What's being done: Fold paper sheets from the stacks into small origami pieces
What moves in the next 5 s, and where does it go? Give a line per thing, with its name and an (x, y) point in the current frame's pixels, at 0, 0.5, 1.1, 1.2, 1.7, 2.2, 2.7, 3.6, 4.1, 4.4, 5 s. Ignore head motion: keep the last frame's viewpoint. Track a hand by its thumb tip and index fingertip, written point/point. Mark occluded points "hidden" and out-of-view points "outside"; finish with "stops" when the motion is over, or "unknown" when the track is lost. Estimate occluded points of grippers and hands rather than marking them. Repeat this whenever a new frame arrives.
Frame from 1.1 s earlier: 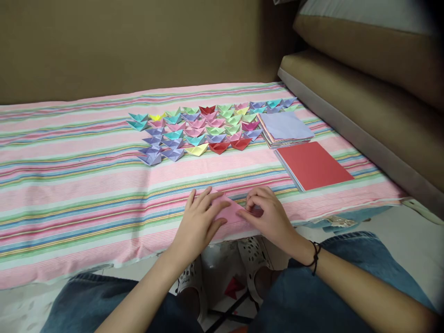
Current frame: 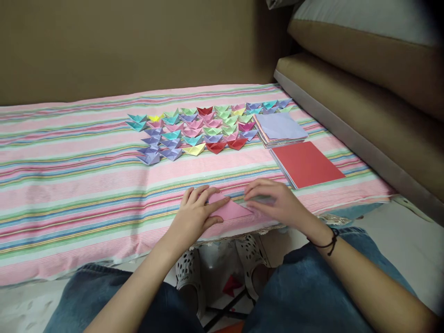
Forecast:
pink folded origami paper: (228, 209) (217, 212) (218, 192) (214, 193) (214, 192) (211, 213) (209, 226) (206, 186) (207, 189) (216, 191) (227, 197)
left hand: (221, 217)/(229, 200) (220, 230)/(223, 197) (210, 195)/(211, 204) (208, 192)/(207, 204) (206, 193)/(208, 199) (211, 199)/(208, 198) (202, 191)/(199, 205) (215, 200)/(205, 191) (212, 199)/(204, 190) (213, 199)/(207, 186) (212, 203)/(214, 192)
right hand: (246, 204)/(243, 204) (229, 221)/(221, 213) (226, 192)/(224, 181) (219, 195)/(220, 183) (216, 192)/(221, 177) (211, 209)/(215, 192) (210, 220)/(212, 203) (208, 194)/(209, 188) (211, 189)/(209, 185) (216, 189)/(216, 183) (215, 191)/(213, 184)

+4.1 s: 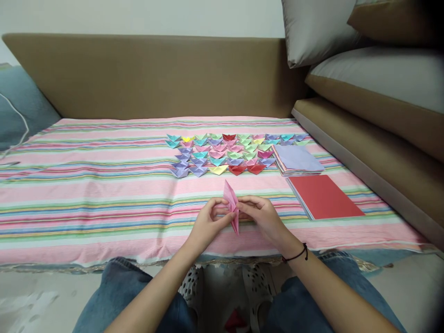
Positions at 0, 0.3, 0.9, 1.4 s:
pink folded origami paper: (232, 204) (239, 207) (250, 214) (250, 214)
left hand: (237, 214)/(229, 205) (237, 214)/(232, 201) (236, 217)/(239, 208) (236, 220)/(238, 214)

